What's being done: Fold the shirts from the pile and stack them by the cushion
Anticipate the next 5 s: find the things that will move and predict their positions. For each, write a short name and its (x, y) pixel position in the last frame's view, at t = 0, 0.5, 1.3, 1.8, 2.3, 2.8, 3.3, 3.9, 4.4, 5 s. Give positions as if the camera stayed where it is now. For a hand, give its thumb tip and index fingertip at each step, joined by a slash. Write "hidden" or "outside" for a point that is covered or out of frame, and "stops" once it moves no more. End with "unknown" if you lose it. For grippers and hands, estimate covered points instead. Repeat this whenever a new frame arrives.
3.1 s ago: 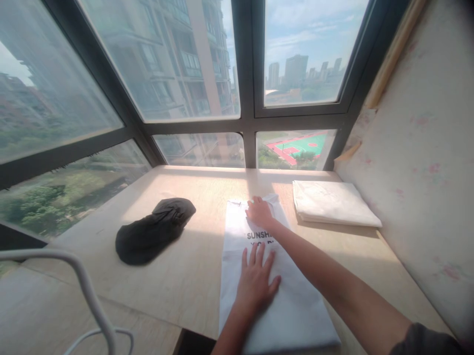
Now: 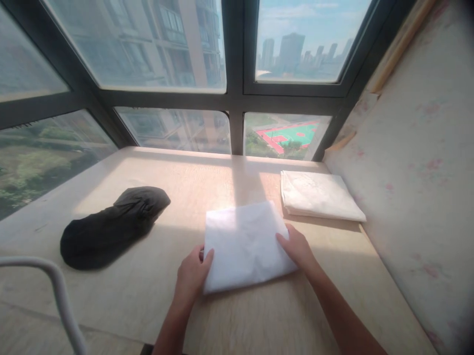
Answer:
white T-shirt with SUNSHIN print: (246, 245) (258, 273) (262, 285) (291, 243) (317, 188) (321, 191) stops
black sleeveless shirt: (113, 230) (113, 230) (113, 230) (113, 230) (113, 230) (113, 230) (111, 226) (181, 243) (226, 253) (219, 252)
left hand: (211, 250)/(209, 250) (223, 270)/(222, 274) (222, 286)/(221, 282) (252, 232)/(248, 228) (295, 183)/(289, 182) (261, 238)/(264, 239) (148, 236)/(139, 227) (221, 263)/(219, 244) (241, 283)/(249, 272) (220, 285)/(223, 257)
right hand: (280, 233)/(282, 227) (300, 256)/(301, 254) (310, 273)/(306, 272) (353, 228)/(350, 227) (361, 193)/(361, 190) (303, 243)/(295, 230) (261, 254)/(251, 241) (257, 253)/(252, 236) (272, 240)/(269, 238) (267, 248)/(260, 233)

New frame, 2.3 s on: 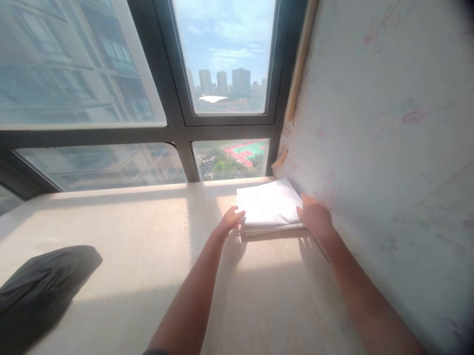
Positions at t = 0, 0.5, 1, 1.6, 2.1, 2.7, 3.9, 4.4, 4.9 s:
black sleeveless shirt: (43, 294) (43, 294) outside outside hidden outside (201, 352) outside (204, 348)
left hand: (246, 208)/(243, 206) (219, 279)/(223, 278) (58, 332)/(44, 321) (173, 331)/(172, 302) (194, 353)/(204, 331) outside/(175, 321) (146, 331)/(150, 315) outside/(174, 318) (130, 306)/(132, 298)
right hand: (301, 205)/(301, 202) (265, 268)/(257, 255) (222, 298)/(212, 284) (217, 298)/(211, 278) (229, 278)/(229, 275) (227, 289)/(218, 273) (253, 253)/(239, 257) (241, 265)/(245, 248) unknown

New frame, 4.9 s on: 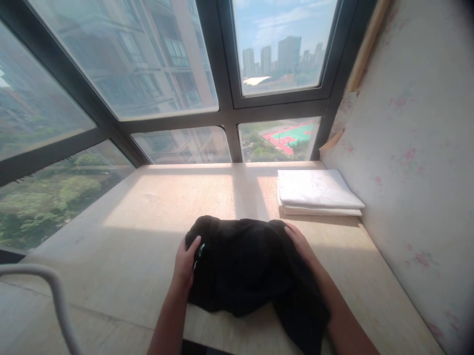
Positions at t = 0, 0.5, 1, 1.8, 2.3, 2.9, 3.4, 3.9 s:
black sleeveless shirt: (250, 268) (247, 270) (247, 271) (246, 284) (239, 276) (245, 278) (242, 279) (240, 273)
left hand: (198, 237)/(198, 234) (182, 245)/(182, 240) (188, 262)/(180, 248) (197, 288)/(204, 263) (170, 268)/(172, 250) (168, 280)/(187, 267) (151, 293)/(169, 270) (167, 255)/(170, 252)

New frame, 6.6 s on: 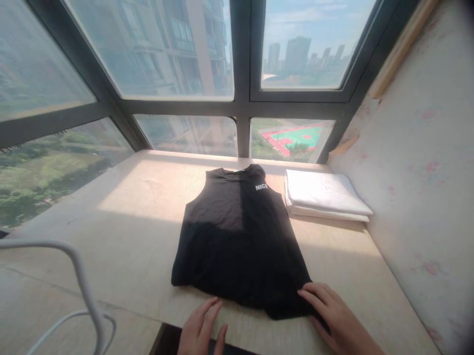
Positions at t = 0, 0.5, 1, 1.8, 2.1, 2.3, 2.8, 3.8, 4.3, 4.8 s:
black sleeveless shirt: (237, 242) (240, 230) (234, 232) (234, 231) (234, 231) (234, 230) (234, 232) (238, 235) (241, 236) (241, 240)
right hand: (315, 315)/(298, 294) (307, 271)/(300, 268) (314, 316)/(302, 291) (318, 281)/(310, 271) (320, 292)/(309, 274) (324, 295)/(313, 282) (310, 293)/(305, 290) (325, 302)/(314, 295) (370, 279)/(360, 272) (376, 270)/(372, 261)

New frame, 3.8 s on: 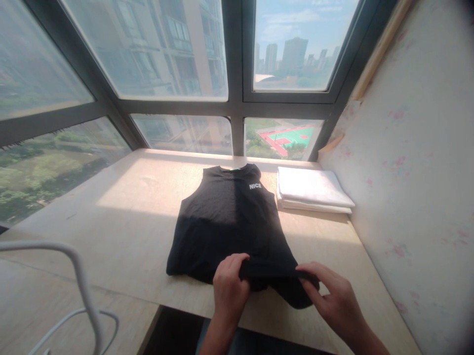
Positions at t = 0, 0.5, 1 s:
left hand: (237, 277)/(248, 258) (165, 268)/(170, 249) (135, 276)/(136, 266)
right hand: (303, 279)/(294, 274) (340, 258)/(334, 253) (348, 252)/(346, 246)

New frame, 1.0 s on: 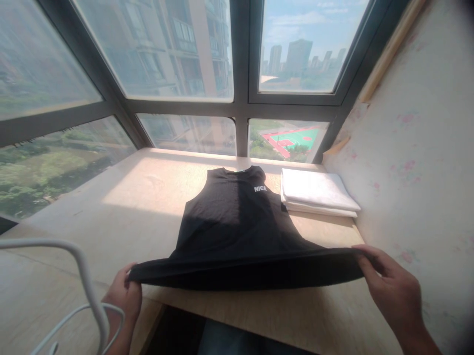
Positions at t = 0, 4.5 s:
black sleeveless shirt: (237, 233) (225, 246)
right hand: (355, 256)/(353, 250) (310, 280)/(310, 289)

